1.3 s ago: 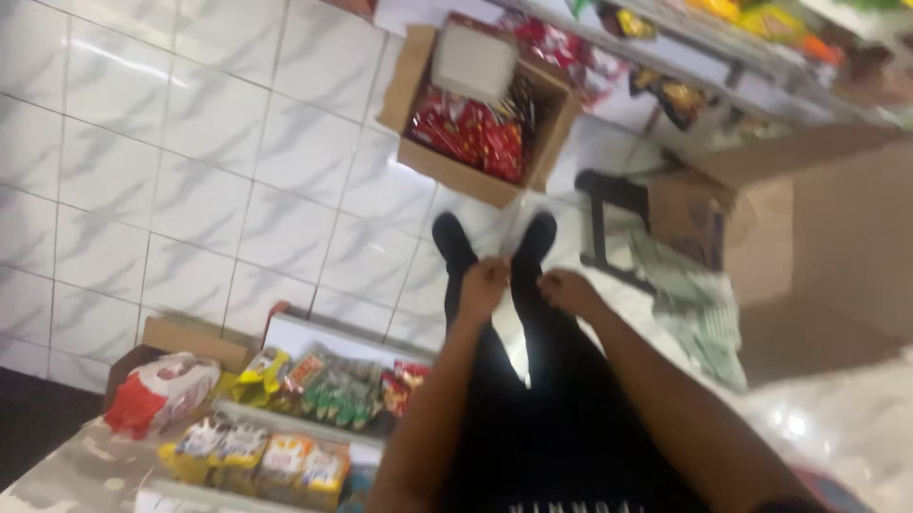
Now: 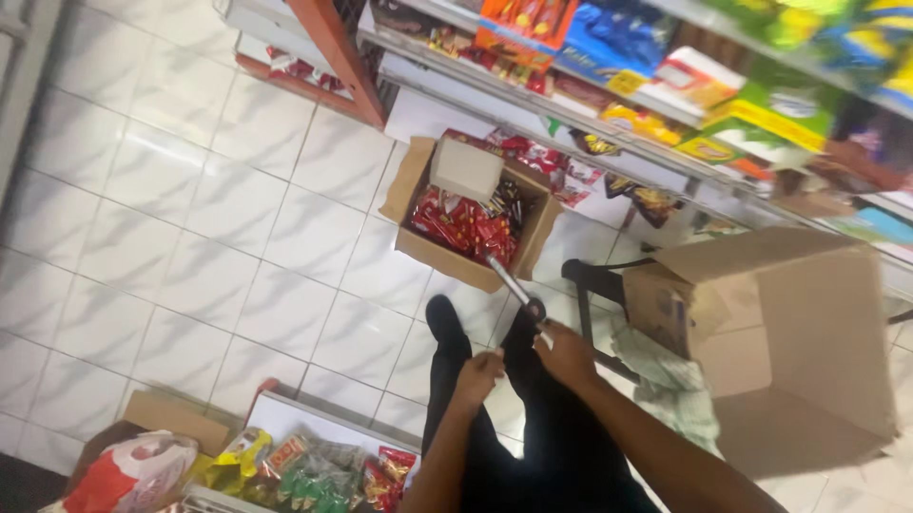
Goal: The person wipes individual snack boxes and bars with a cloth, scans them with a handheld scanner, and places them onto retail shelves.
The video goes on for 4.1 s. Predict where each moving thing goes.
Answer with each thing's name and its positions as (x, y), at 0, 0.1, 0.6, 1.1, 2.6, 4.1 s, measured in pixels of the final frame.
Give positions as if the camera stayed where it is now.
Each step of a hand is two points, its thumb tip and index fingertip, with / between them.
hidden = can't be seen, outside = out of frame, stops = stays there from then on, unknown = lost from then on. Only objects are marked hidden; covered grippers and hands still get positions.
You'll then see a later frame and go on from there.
long brown snack bar: (518, 295) (514, 327) (592, 327) (709, 366) (490, 308) (437, 400)
green and white checked cloth: (671, 388) (671, 388) (671, 388) (720, 428) (465, 265) (509, 357)
left hand: (502, 354)/(508, 360) (510, 354)/(512, 358) (608, 342)/(614, 334) (707, 393)/(704, 392) (466, 357)/(490, 334) (442, 337)/(441, 333)
right hand: (538, 343)/(541, 327) (542, 379)/(540, 358) (705, 411)/(722, 383) (798, 450)/(794, 437) (485, 313)/(491, 291) (495, 359)/(472, 331)

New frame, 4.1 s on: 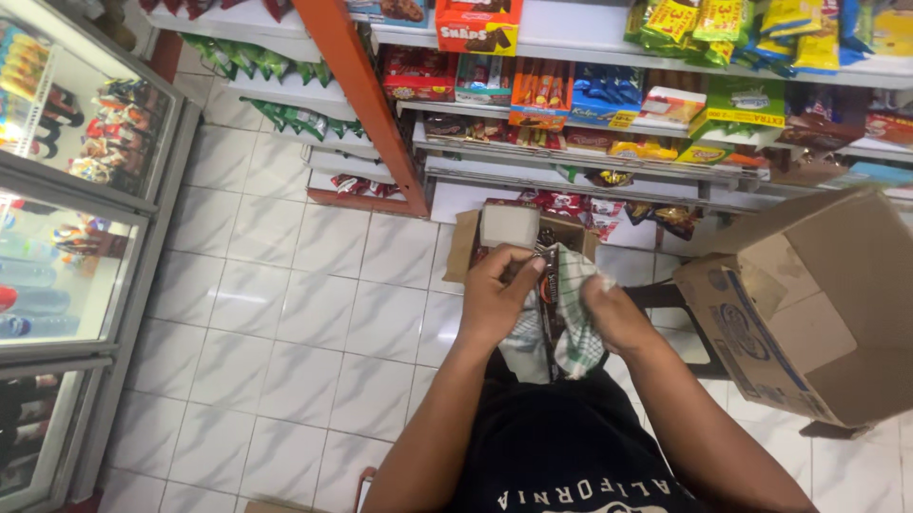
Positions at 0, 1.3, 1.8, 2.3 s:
long brown snack bar: (548, 306) (542, 223) (687, 267) (674, 243)
green and white checked cloth: (573, 313) (601, 335) (619, 356) (671, 364)
left hand: (541, 261)/(538, 263) (522, 188)/(528, 189) (688, 213)/(695, 210) (669, 192)/(673, 197)
right hand: (576, 276)/(553, 267) (665, 298)/(647, 285) (685, 312)/(661, 311) (775, 355)/(783, 357)

